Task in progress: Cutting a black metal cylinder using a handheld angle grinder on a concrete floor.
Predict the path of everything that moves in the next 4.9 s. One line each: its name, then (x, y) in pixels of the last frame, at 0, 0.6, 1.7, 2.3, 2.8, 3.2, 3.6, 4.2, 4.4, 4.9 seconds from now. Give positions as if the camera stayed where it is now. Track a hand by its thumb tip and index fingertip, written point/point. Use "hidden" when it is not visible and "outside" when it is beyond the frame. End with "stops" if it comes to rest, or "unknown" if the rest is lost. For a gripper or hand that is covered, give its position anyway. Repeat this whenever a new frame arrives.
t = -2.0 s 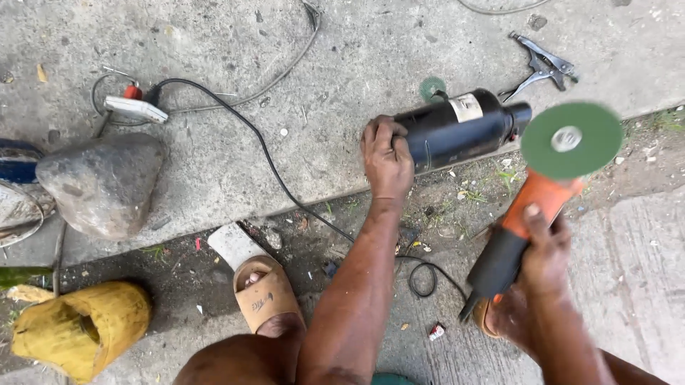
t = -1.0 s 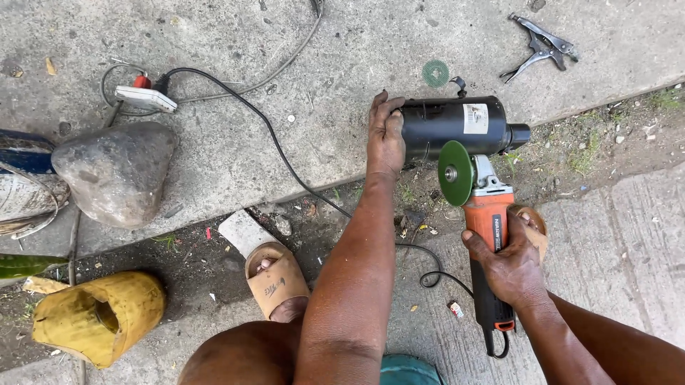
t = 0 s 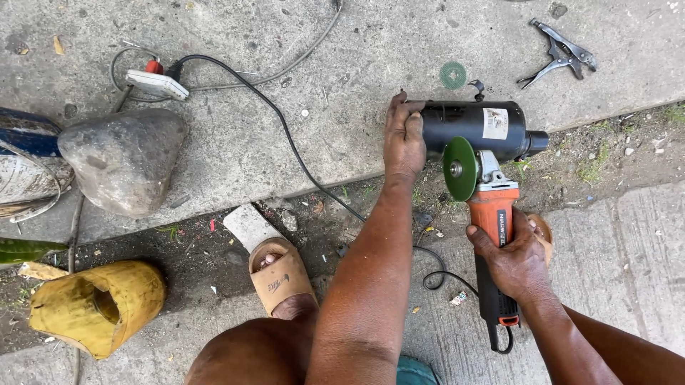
orange and black angle grinder with green disc: (493, 225) (496, 228) (500, 215) (501, 209) (501, 210) (500, 209) (500, 211) (500, 208) (498, 217) (500, 210)
right hand: (468, 226)/(503, 210) (470, 229)/(504, 214) (478, 222)/(500, 213) (479, 214)/(501, 206) (480, 214)/(502, 209) (479, 214)/(501, 206) (479, 217)/(503, 209) (478, 213)/(501, 205) (477, 223)/(501, 213) (478, 216)/(500, 207)

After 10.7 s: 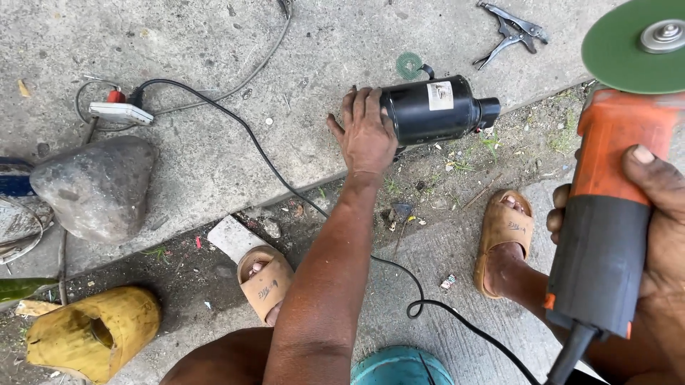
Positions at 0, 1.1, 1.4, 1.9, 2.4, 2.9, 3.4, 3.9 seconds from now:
orange and black angle grinder with green disc: hidden (536, 124) (507, 151) (485, 190) (479, 194) (477, 187) (475, 186) (473, 182)
black metal cylinder with white label: (428, 111) (423, 115) (429, 124) (428, 132) stops
left hand: (381, 117)/(379, 92) (372, 109)/(366, 99) (383, 123)/(364, 104) (391, 130)/(365, 115) stops

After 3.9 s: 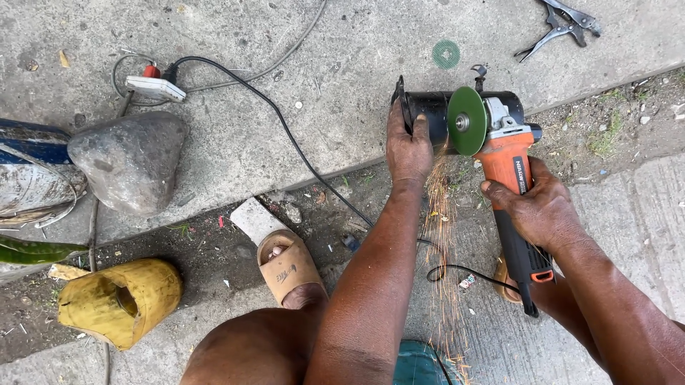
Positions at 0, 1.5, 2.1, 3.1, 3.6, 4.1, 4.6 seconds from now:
orange and black angle grinder with green disc: (507, 178) (557, 42) (515, 22) (538, 73) (522, 70) (440, 47) (323, 81)
black metal cylinder with white label: (463, 122) (457, 95) (451, 95) (459, 100) (449, 98) stops
left hand: (420, 117)/(398, 100) (450, 100)/(420, 53) (456, 109)/(412, 42) (432, 72)/(415, 51) (520, 130)/(474, 116) (465, 113)/(429, 97) (356, 125)/(335, 129)
right hand: (488, 184)/(508, 174) (565, 17)/(554, 35) outside/(516, 10) (544, 64)/(516, 66) (517, 67)/(498, 68) (561, 53)/(499, 52) (549, 48)/(493, 53)

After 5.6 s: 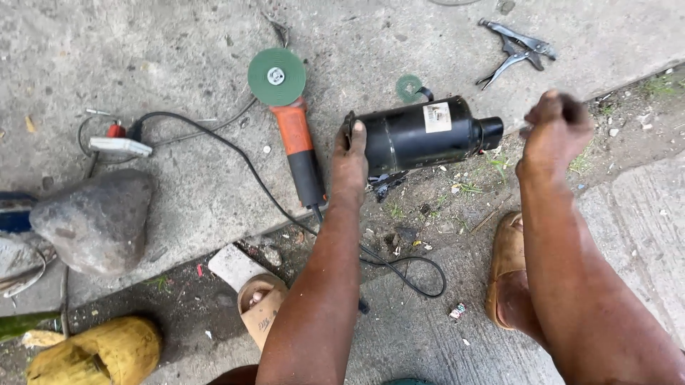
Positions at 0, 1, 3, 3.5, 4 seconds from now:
black metal cylinder with white label: (420, 136) (427, 147) outside hidden hidden
left hand: (360, 121)/(353, 117) (367, 116)/(369, 127) outside outside outside
right hand: (542, 89)/(538, 93) (497, 132)/(485, 142) (608, 259)/(607, 257) unknown

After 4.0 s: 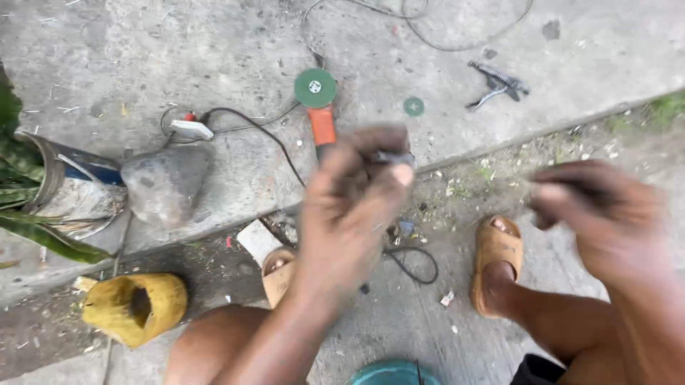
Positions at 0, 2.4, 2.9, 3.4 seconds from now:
orange and black angle grinder with green disc: (322, 130) (322, 130) (322, 134) (382, 93)
metal locking pliers: (499, 84) (479, 60) (421, 30) (421, 30)
right hand: (544, 199)/(543, 179) (461, 93)/(469, 78) (306, 146)/(330, 135) (366, 104)/(388, 99)

